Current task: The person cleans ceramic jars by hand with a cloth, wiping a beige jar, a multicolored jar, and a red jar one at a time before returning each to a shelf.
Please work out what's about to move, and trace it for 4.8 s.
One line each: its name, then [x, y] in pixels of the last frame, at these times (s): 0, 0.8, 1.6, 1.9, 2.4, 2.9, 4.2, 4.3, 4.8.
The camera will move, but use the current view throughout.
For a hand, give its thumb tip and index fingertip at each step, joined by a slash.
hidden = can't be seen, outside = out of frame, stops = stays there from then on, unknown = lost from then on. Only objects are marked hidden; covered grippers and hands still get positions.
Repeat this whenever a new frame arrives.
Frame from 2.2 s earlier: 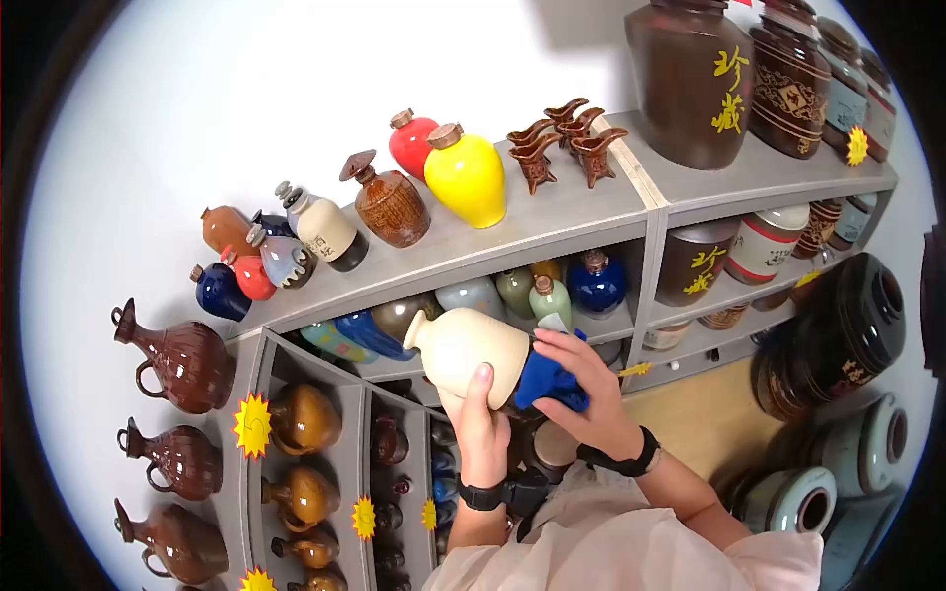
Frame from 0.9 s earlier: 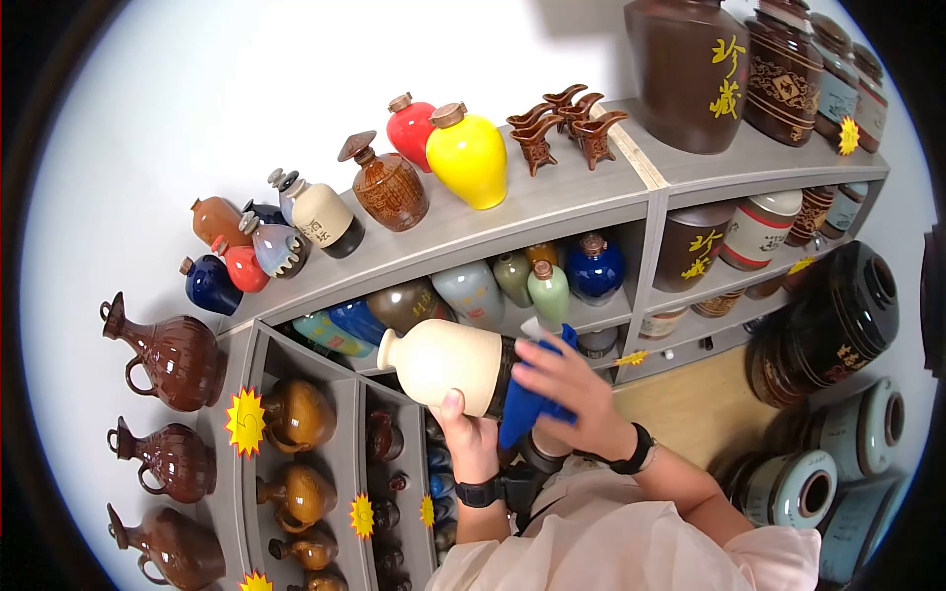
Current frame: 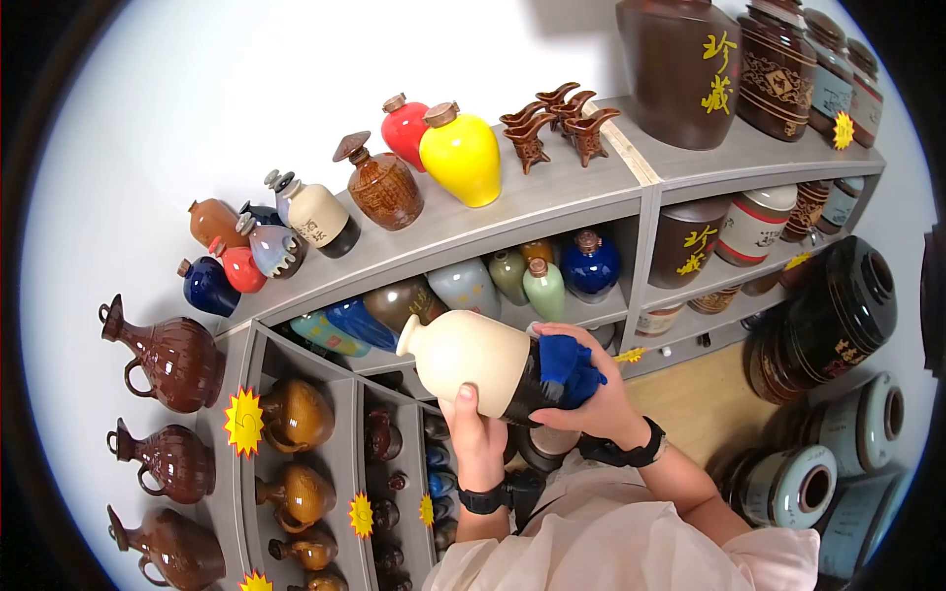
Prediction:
beige jar with black base: [479, 362] [474, 375] [446, 374] [461, 382] [477, 355] [477, 361] [465, 374] [470, 376] [484, 361]
blue cloth: [569, 368] [556, 365] [524, 413] [552, 363] [574, 362] [543, 398] [554, 363] [558, 358] [567, 357]
left hand: [462, 384]/[455, 341] [468, 402]/[449, 351] [421, 399]/[438, 355] [445, 414]/[441, 346] [468, 384]/[447, 338] [463, 375]/[453, 340] [438, 396]/[437, 352] [444, 402]/[443, 353] [469, 367]/[447, 339]
right hand: [534, 413]/[545, 330] [551, 362]/[532, 343] [519, 438]/[496, 419] [542, 363]/[523, 342] [529, 412]/[547, 333] [534, 418]/[518, 398] [545, 361]/[528, 339] [549, 353]/[527, 345] [530, 396]/[543, 331]

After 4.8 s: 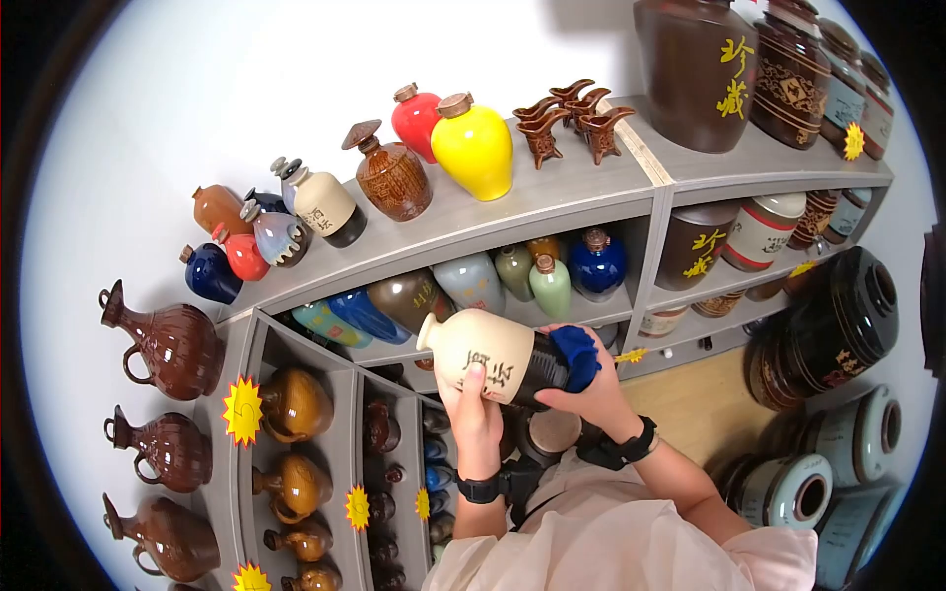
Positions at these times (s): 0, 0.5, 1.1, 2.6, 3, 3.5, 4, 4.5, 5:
beige jar with black base: [491, 358] [481, 363] [470, 366] [477, 363] [486, 372] [478, 357] [493, 374] [497, 363] [486, 369]
blue cloth: [575, 356] [544, 375] [547, 370] [540, 392] [569, 361] [551, 390] [573, 363] [587, 367] [561, 402]
left hand: [476, 363]/[453, 334] [472, 365]/[437, 342] [440, 376]/[440, 344] [463, 364]/[444, 338] [467, 386]/[448, 343] [451, 364]/[451, 337] [461, 396]/[456, 343] [473, 385]/[463, 336] [469, 385]/[459, 342]
right hand: [537, 394]/[552, 329] [529, 400]/[526, 351] [531, 383]/[526, 340] [531, 429]/[509, 390] [555, 352]/[533, 343] [538, 428]/[514, 397] [575, 354]/[546, 347] [551, 413]/[560, 338] [551, 428]/[528, 408]

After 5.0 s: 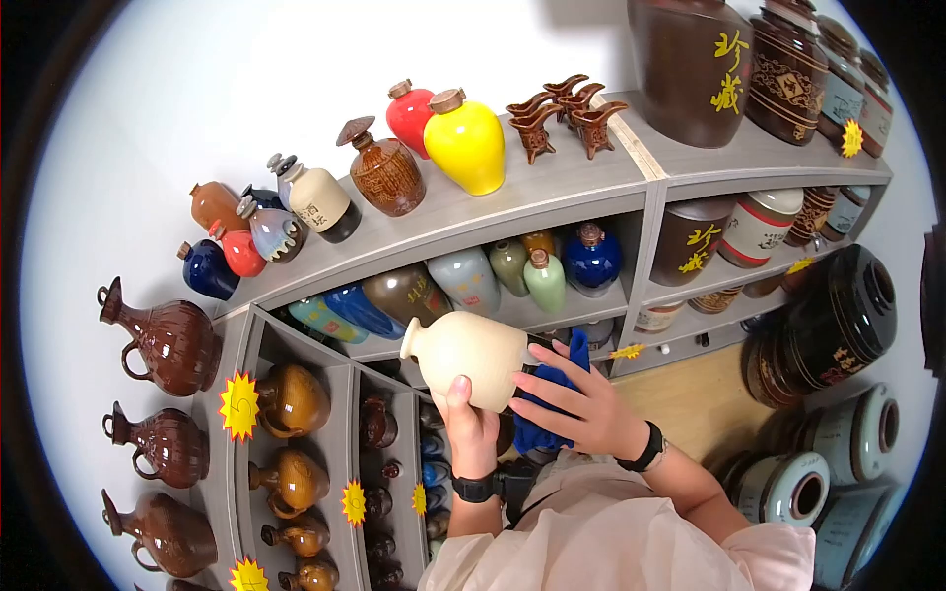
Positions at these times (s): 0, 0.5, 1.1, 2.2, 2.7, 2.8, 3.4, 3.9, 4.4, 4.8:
beige jar with black base: [476, 362] [488, 382] [491, 364] [473, 362] [489, 352] [490, 346] [495, 354] [521, 337] [525, 319] [377, 236]
blue cloth: [550, 396] [575, 361] [577, 367] [551, 383] [573, 347] [581, 342] [589, 333] [601, 311] [600, 282] [571, 315]
left hand: [458, 378]/[449, 336] [474, 417]/[460, 333] [467, 375]/[447, 333] [454, 386]/[428, 327] [461, 378]/[447, 303] [472, 360]/[444, 301] [470, 372]/[446, 310] [468, 318]/[455, 290] [479, 292]/[460, 281] [347, 181]/[321, 164]
right hand: [541, 422]/[516, 401] [564, 352]/[538, 345] [539, 412]/[548, 340] [531, 412]/[523, 351] [550, 392]/[543, 331] [545, 394]/[551, 322] [557, 391]/[553, 315] [589, 360]/[568, 305] [594, 331]/[564, 283] [565, 339]/[539, 308]

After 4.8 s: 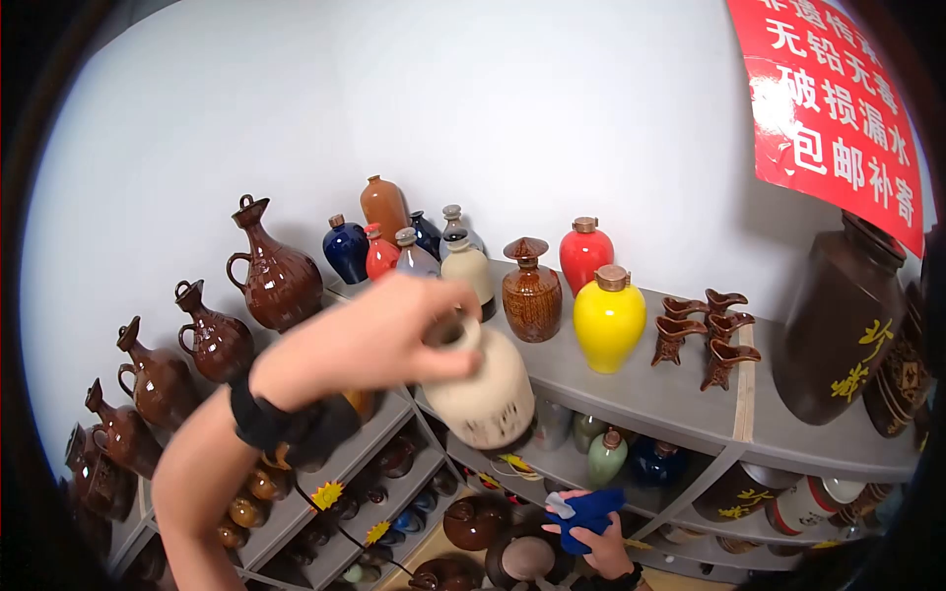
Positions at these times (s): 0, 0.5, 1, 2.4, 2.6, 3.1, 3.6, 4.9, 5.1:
beige jar with black base: [480, 389] [412, 188] [453, 167] [501, 243] [504, 243] [506, 233] stops
blue cloth: [590, 516] [577, 504] [559, 490] [544, 506] [543, 503] [526, 493] [510, 477] [507, 499] [479, 457]
multicolored drip-glaze jar: [415, 259] [415, 259] [415, 259] [415, 259] [415, 259] [415, 259] [407, 266] [385, 297] [378, 344]
left hand: [474, 363]/[465, 323] [403, 134]/[400, 126] [446, 129]/[444, 124] [493, 227]/[503, 216] [496, 227]/[508, 215] [475, 195]/[482, 179] [412, 279]/[385, 255] [393, 320]/[368, 288] [385, 369]/[358, 326]
right hand: [570, 531]/[572, 494] [559, 509]/[566, 493] [541, 486]/[551, 482] [529, 498]/[540, 497] [531, 493]/[543, 493] [526, 484]/[533, 482] [529, 469]/[516, 461] [517, 500]/[516, 489] [484, 457]/[494, 440]

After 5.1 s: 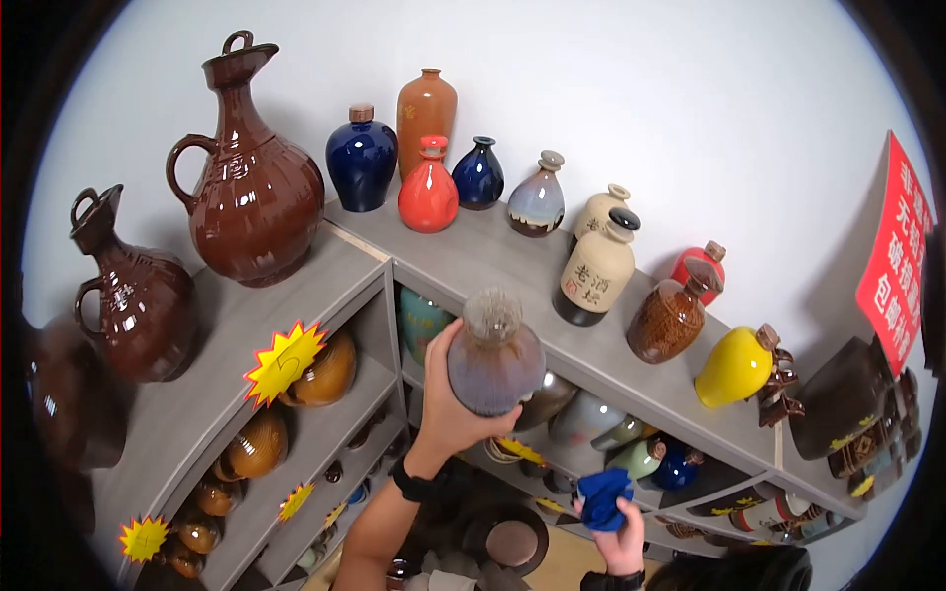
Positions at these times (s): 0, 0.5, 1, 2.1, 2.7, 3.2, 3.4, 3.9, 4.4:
blue cloth: [603, 498] [588, 534] outside [636, 585] [676, 543] [612, 567] [601, 571] [643, 540] [649, 539]
multicolored drip-glaze jar: [495, 361] [528, 524] [567, 581] [571, 526] [591, 491] [563, 474] [553, 471] [562, 490] [562, 507]
left hand: [513, 405]/[459, 324] [561, 567]/[526, 510] outside/[575, 566] outside/[577, 540] [640, 577]/[598, 506] [615, 565]/[580, 515] [601, 577]/[560, 509] [608, 576]/[559, 506] outside/[557, 510]
right hand: [622, 501]/[613, 475] [573, 553]/[594, 508] outside outside/[636, 588] [671, 552]/[681, 525] [606, 582]/[612, 577] [600, 582]/[603, 577] [621, 559]/[647, 517] [631, 561]/[639, 518]

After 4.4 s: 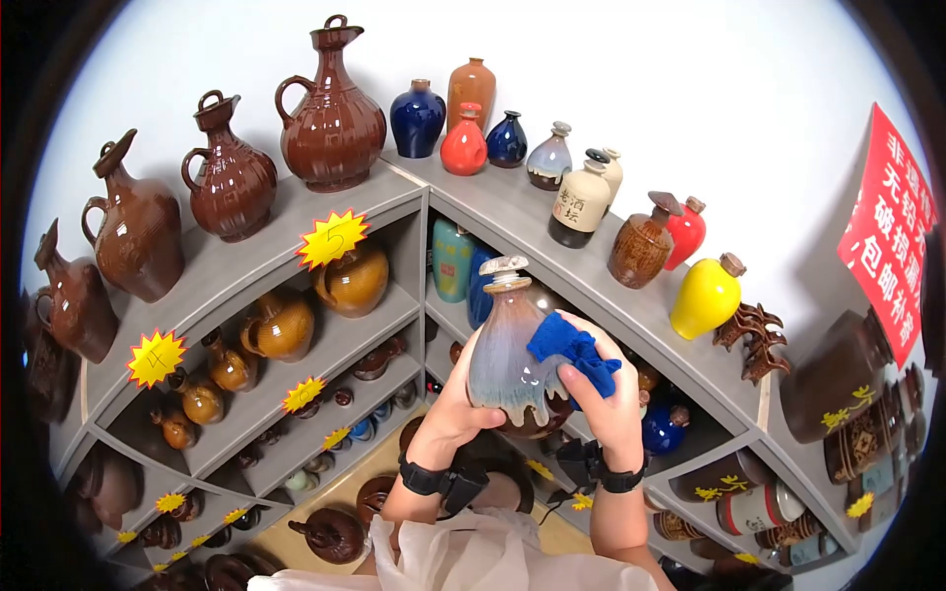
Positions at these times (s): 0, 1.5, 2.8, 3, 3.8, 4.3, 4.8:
blue cloth: [573, 352] [536, 383] [541, 370] [525, 364] [531, 360] [553, 388] [553, 399]
multicolored drip-glaze jar: [516, 353] [469, 340] [499, 376] [479, 364] [491, 375] [486, 361] [489, 361]
left hand: [508, 417]/[501, 320] [446, 399]/[464, 334] [510, 432]/[487, 333] [504, 418]/[468, 326] [492, 434]/[481, 340] [464, 416]/[460, 335] [468, 400]/[465, 329]
right hand: [556, 372]/[564, 323] [493, 405]/[547, 340] [519, 391]/[543, 322] [511, 392]/[527, 323] [506, 389]/[523, 326] [494, 435]/[542, 352] [489, 430]/[561, 354]

